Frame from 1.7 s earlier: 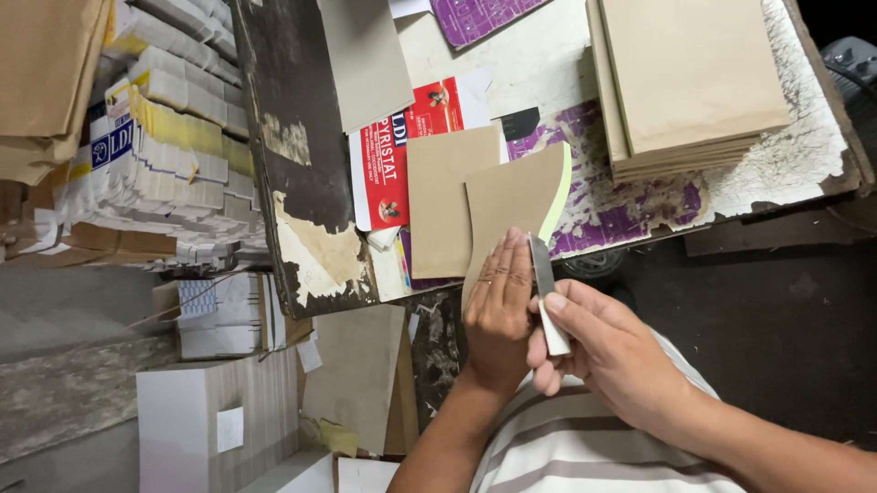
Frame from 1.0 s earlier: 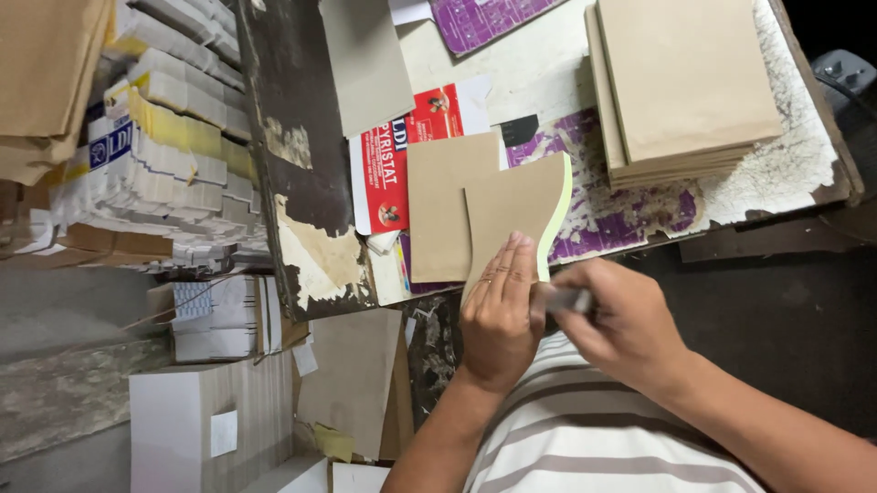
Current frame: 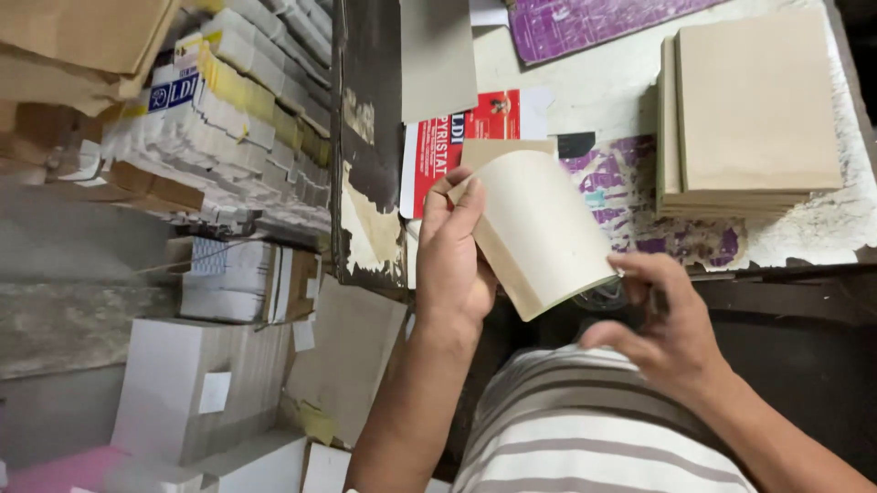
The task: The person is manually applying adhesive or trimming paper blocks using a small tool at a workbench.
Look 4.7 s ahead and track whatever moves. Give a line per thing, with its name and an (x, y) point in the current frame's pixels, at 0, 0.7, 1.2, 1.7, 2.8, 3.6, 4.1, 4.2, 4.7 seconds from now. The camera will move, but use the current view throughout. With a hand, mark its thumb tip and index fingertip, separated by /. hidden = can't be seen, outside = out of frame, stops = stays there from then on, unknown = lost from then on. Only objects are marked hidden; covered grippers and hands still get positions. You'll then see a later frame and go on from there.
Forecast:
small metal knife: (658, 301) (805, 291) (755, 274) (655, 274) (670, 314) outside outside outside (778, 215)
brown pad with green spine: (534, 233) (600, 294) (602, 362) (537, 331) (654, 365) (810, 30) outside (795, 53) (592, 94)
brown pad with green spine: (493, 149) (493, 149) (493, 149) (493, 149) (493, 149) (493, 149) (471, 202) (484, 200) (489, 186)
left hand: (473, 185)/(469, 171) (535, 264)/(524, 227) (572, 294)/(550, 260) (444, 273)/(438, 251) (622, 305)/(610, 231) (490, 286)/(482, 267) (488, 286)/(479, 244) (494, 281)/(480, 237) (486, 271)/(473, 231)
right hand: (591, 328)/(616, 259) (701, 274)/(705, 277) (692, 273)/(669, 253) (573, 279)/(580, 271) (652, 336)/(651, 290) outside outside outside/(870, 148) (751, 217)/(725, 231)

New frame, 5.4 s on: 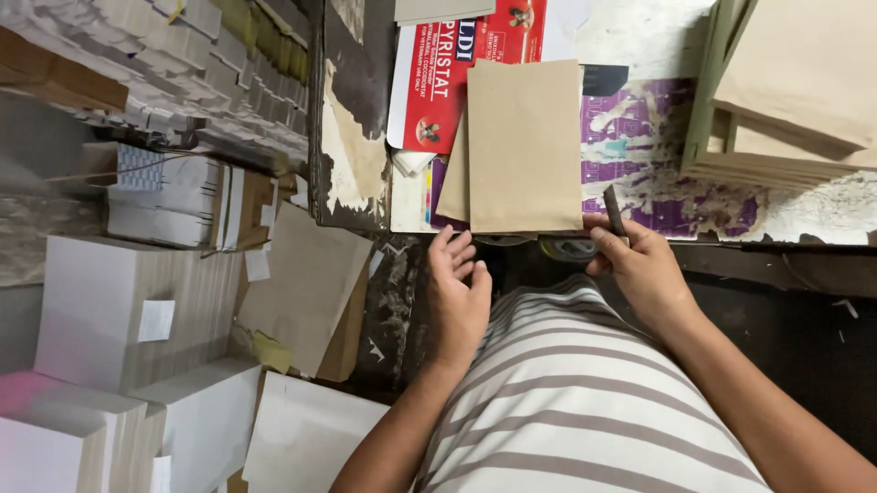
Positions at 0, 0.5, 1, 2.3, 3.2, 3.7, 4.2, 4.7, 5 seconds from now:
small metal knife: (615, 219) (595, 207) (548, 241) (534, 246) (547, 250) (539, 249) (535, 254) (538, 251) (555, 261)
brown pad with green spine: (523, 147) (488, 149) (500, 165) (502, 170) (499, 182) (512, 191) stops
left hand: (479, 263)/(449, 227) (520, 230)/(529, 191) (502, 224)/(492, 198) (511, 244)/(506, 216) (511, 250)/(509, 222) (524, 255)/(520, 235) (521, 255)/(514, 237) (522, 253)/(524, 230) (524, 254)/(521, 224)
right hand: (594, 234)/(582, 221) (582, 232)/(562, 224) (558, 252)/(536, 244) (548, 247)/(524, 259) (560, 248)/(540, 265) (551, 245)/(542, 269) (553, 259)/(545, 282) (560, 256)/(547, 281) (570, 263)/(556, 287)

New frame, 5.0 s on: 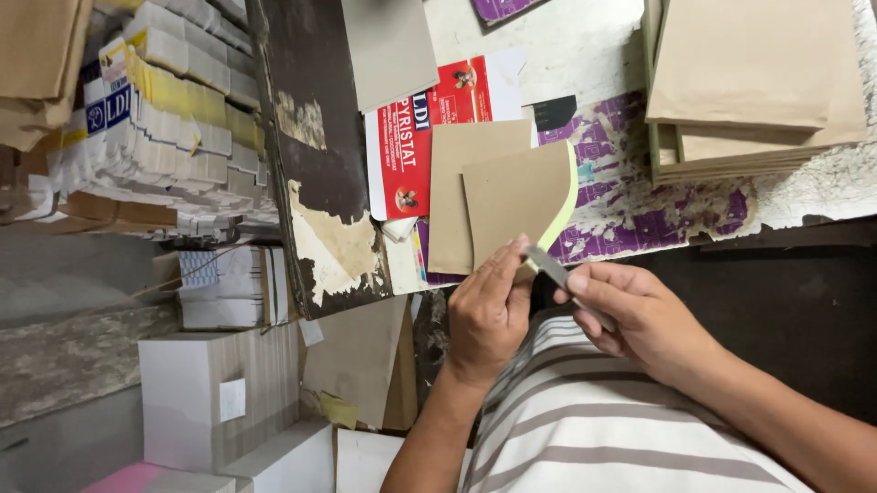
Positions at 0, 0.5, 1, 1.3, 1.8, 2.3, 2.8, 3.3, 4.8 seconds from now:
small metal knife: (562, 279) (578, 302) (568, 296) (572, 296) (611, 263) (561, 286) hidden hidden (586, 202)
brown pad with green spine: (518, 203) (508, 204) (502, 207) (503, 205) (506, 208) (505, 213) (553, 222) hidden hidden
brown pad with green spine: (448, 192) (448, 192) (448, 192) (448, 192) (448, 192) (448, 192) (448, 192) (448, 192) (485, 140)
left hand: (527, 272)/(522, 243) (534, 275)/(529, 236) (537, 274)/(530, 240) (540, 274)/(531, 240) (547, 277)/(541, 243) (543, 276)/(539, 245) (555, 274)/(539, 231) outside (488, 230)/(458, 197)
right hand: (577, 282)/(563, 306) (587, 295)/(570, 318) (573, 286)/(556, 307) (578, 286)/(559, 307) (612, 269)/(594, 280) (564, 284)/(573, 273) (716, 359)/(704, 353) (747, 382)/(745, 383) (568, 219)/(559, 214)

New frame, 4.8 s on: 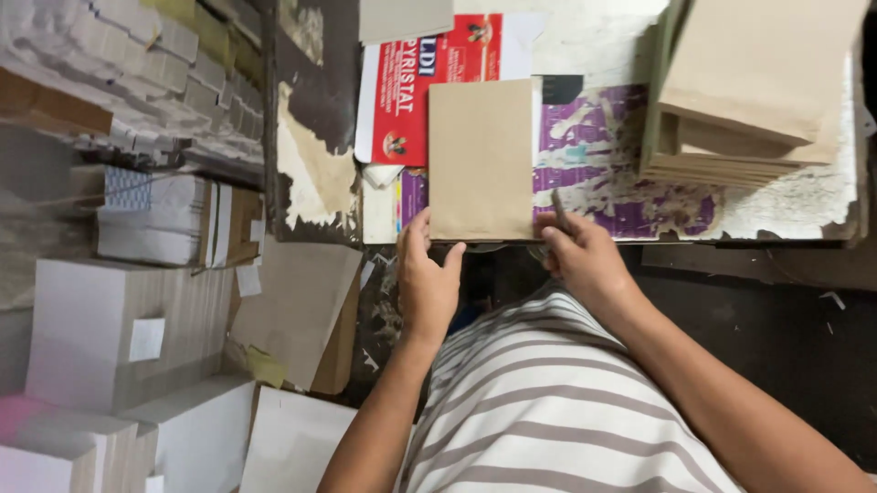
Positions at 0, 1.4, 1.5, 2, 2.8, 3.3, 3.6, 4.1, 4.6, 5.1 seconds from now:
small metal knife: (560, 216) (547, 253) (525, 263) (510, 277) (503, 277) (511, 263) (503, 259) (498, 266) (502, 273) (525, 284)
brown pad with green spine: (481, 160) (469, 162) (474, 163) (484, 167) (487, 166) (503, 176) (507, 182) (505, 190) (496, 188) (499, 175)
left hand: (460, 244)/(426, 209) (473, 242)/(460, 210) (469, 247)/(456, 217) (465, 254)/(452, 222) (475, 258)/(466, 229) (482, 265)/(477, 236) (485, 269)/(479, 243) (479, 272)/(484, 242) (479, 272)/(486, 245) (478, 257)/(475, 218)
right hand: (543, 233)/(532, 227) (549, 265)/(534, 254) (535, 276)/(513, 257) (528, 278)/(504, 288) (523, 280)/(501, 295) (530, 258)/(511, 279) (519, 255)/(509, 280) (522, 270)/(507, 295) (528, 281)/(511, 302) (536, 282)/(515, 300)

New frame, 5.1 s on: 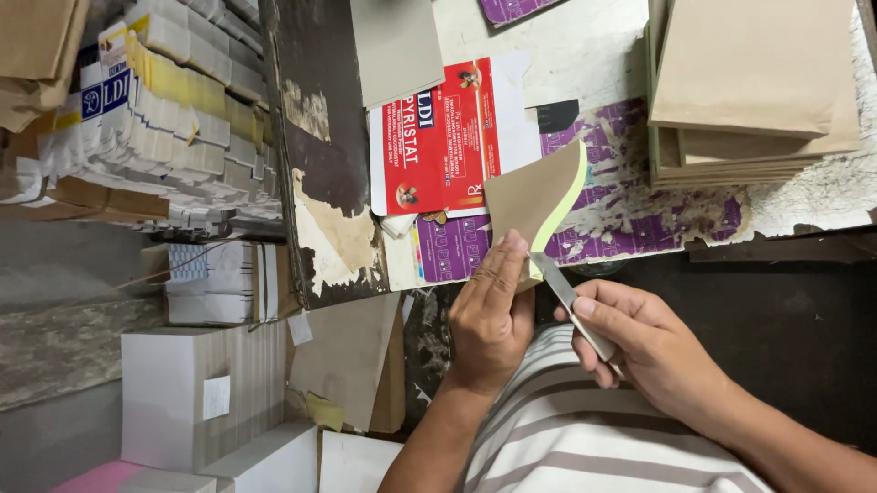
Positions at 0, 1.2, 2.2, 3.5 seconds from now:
small metal knife: (571, 304) (570, 303) (635, 271) (713, 254)
brown pad with green spine: (536, 205) (540, 216) (527, 235) outside
left hand: (524, 276)/(519, 240) (538, 278)/(535, 241) (532, 288)/(538, 258) outside
right hand: (584, 301)/(563, 320) (582, 301)/(558, 318) (610, 274)/(599, 265) outside

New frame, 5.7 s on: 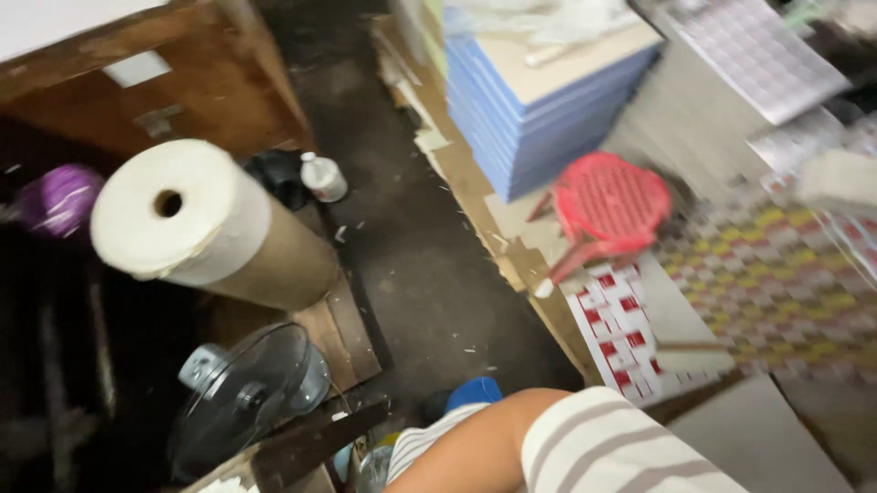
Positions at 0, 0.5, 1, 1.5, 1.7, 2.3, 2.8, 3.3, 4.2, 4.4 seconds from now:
stack of brown pads with green spines: hidden outside outside (354, 489) (357, 478) (364, 446) (350, 447) (349, 438) (339, 423) (333, 427)
left hand: (262, 346)/(286, 354) outside outside outside outside outside outside outside outside outside
right hand: outside/(332, 483) (316, 440)/(317, 441) outside/(302, 466) outside/(244, 447) (307, 476)/(195, 435) (275, 444)/(187, 418) (283, 421)/(176, 394) (299, 453)/(191, 434) (250, 365)/(249, 361) (252, 394)/(234, 391)

